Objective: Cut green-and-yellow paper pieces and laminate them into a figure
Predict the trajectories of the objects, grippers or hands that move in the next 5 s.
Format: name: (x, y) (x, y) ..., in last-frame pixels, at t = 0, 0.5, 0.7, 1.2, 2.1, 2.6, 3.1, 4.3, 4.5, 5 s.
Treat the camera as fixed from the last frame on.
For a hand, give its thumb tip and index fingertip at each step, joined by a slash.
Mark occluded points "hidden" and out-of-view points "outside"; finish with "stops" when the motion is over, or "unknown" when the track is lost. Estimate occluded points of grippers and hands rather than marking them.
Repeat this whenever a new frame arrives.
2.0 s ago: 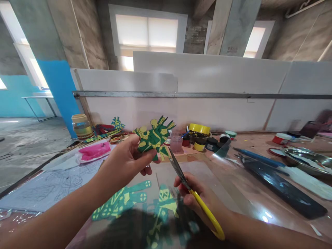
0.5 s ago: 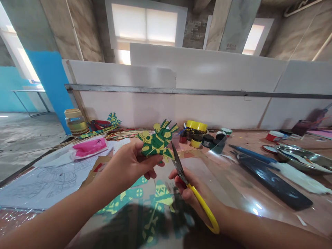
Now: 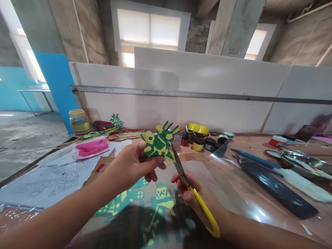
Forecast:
spiky green-and-yellow laminated paper figure: (160, 144) (158, 143) (158, 143) (162, 147) (167, 152) (166, 152) (167, 151) (169, 153) (167, 153) (168, 156)
left hand: (165, 160)/(160, 160) (165, 158)/(161, 160) (165, 159)/(162, 161) (165, 157)/(160, 168) (170, 164)/(164, 177) (166, 166)/(159, 174) (158, 162)/(147, 162) (167, 161)/(157, 166) (166, 162)/(158, 172) (167, 167)/(161, 181)
right hand: (184, 190)/(173, 183) (181, 191)/(172, 184) (181, 190)/(173, 184) (186, 194)/(171, 182) (188, 196)/(173, 184) (187, 198)/(172, 186) (184, 202)/(171, 190) (190, 193)/(171, 178) (191, 191)/(171, 177) (190, 196)/(170, 180)

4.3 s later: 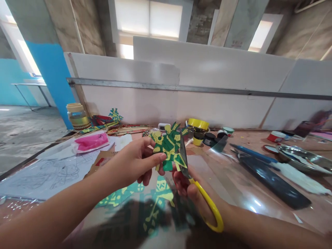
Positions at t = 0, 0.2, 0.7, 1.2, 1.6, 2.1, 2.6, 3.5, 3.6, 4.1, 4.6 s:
yellow-and-red-handled scissors: (193, 183) (192, 180) (192, 184) (192, 184) (192, 185) (189, 190) (191, 188) (194, 186) (194, 185) (194, 184) (193, 183)
spiky green-and-yellow laminated paper figure: (169, 147) (167, 146) (167, 149) (167, 151) (166, 155) (162, 163) (165, 163) (174, 163) (174, 163) (176, 162) (173, 161)
left hand: (166, 154)/(156, 159) (166, 155)/(158, 165) (167, 160)/(160, 174) (169, 159)/(158, 171) (166, 153)/(164, 153) (162, 158)/(150, 164) (165, 158)/(154, 165) (172, 157)/(169, 165) (172, 157)/(170, 165) (175, 156)/(172, 165) (171, 155)/(165, 164)
right hand: (189, 185)/(171, 171) (190, 183)/(171, 170) (189, 188)/(170, 173) (189, 189)/(171, 177) (180, 187)/(171, 180) (173, 196)/(164, 175) (177, 189)/(169, 183) (179, 183)/(170, 176) (180, 183)/(171, 176) unknown

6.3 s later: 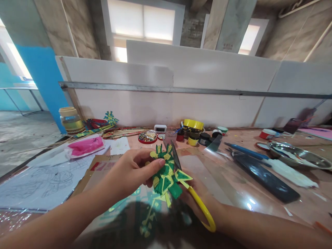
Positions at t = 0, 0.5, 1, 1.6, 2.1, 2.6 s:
spiky green-and-yellow laminated paper figure: (167, 176) (164, 175) (163, 176) (157, 178) (153, 179) (154, 176)
left hand: (166, 162)/(164, 171) (164, 163)/(159, 174) (164, 161)/(160, 171) (160, 164)/(153, 174) (156, 166)/(142, 175) (157, 160)/(152, 165)
right hand: (172, 184)/(164, 177) (169, 185)/(167, 182) (171, 187)/(166, 180) (168, 189)/(164, 183) (166, 195)/(165, 187) (167, 192)/(165, 186)

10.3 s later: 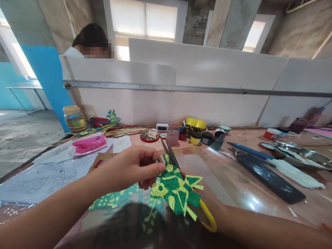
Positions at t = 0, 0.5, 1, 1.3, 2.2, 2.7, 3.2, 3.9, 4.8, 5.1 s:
yellow-and-red-handled scissors: (188, 188) (186, 179) (175, 193) (175, 197) (191, 171) (188, 172) (190, 171) (189, 171) (185, 176) (185, 176)
spiky green-and-yellow laminated paper figure: (174, 187) (156, 181) (159, 188) (157, 194) (169, 164) (166, 166) (168, 164) (166, 164) (162, 169) (161, 169)
left hand: (168, 167)/(159, 175) (157, 166)/(149, 172) (155, 154)/(156, 144) (161, 164)/(159, 168) (139, 167)/(139, 168) (133, 174)/(137, 174) (141, 153)/(143, 156) (130, 173)/(133, 173) (146, 145)/(144, 144) (145, 145)/(144, 142)
right hand: (166, 186)/(163, 184) (175, 183)/(168, 174) (165, 198)/(159, 180) (168, 201)/(158, 182) (177, 170)/(178, 161) (174, 172)/(176, 164) (176, 170)/(178, 162) (174, 171)/(176, 162) (171, 174)/(172, 164) (170, 175)/(170, 164)

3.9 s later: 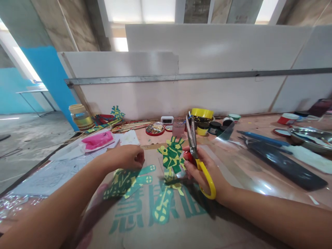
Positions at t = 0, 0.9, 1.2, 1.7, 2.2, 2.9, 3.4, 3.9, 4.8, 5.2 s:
yellow-and-red-handled scissors: (198, 161) (194, 166) (193, 167) (192, 170) (192, 170) (191, 171) (190, 170) (199, 160) (206, 159) (202, 163)
spiky green-and-yellow laminated paper figure: (173, 156) (169, 160) (168, 161) (166, 164) (167, 164) (166, 164) (165, 163) (173, 152) (171, 155) (162, 154)
left hand: (138, 166)/(141, 165) (151, 138)/(149, 137) stops
right hand: (182, 162)/(184, 153) (179, 165)/(179, 155) (178, 166)/(178, 156) (178, 167)/(177, 158) (178, 168)/(175, 158) (178, 166)/(174, 159) (177, 169)/(174, 158) (184, 159)/(183, 150) (193, 156)/(190, 149) (191, 164)/(187, 154)

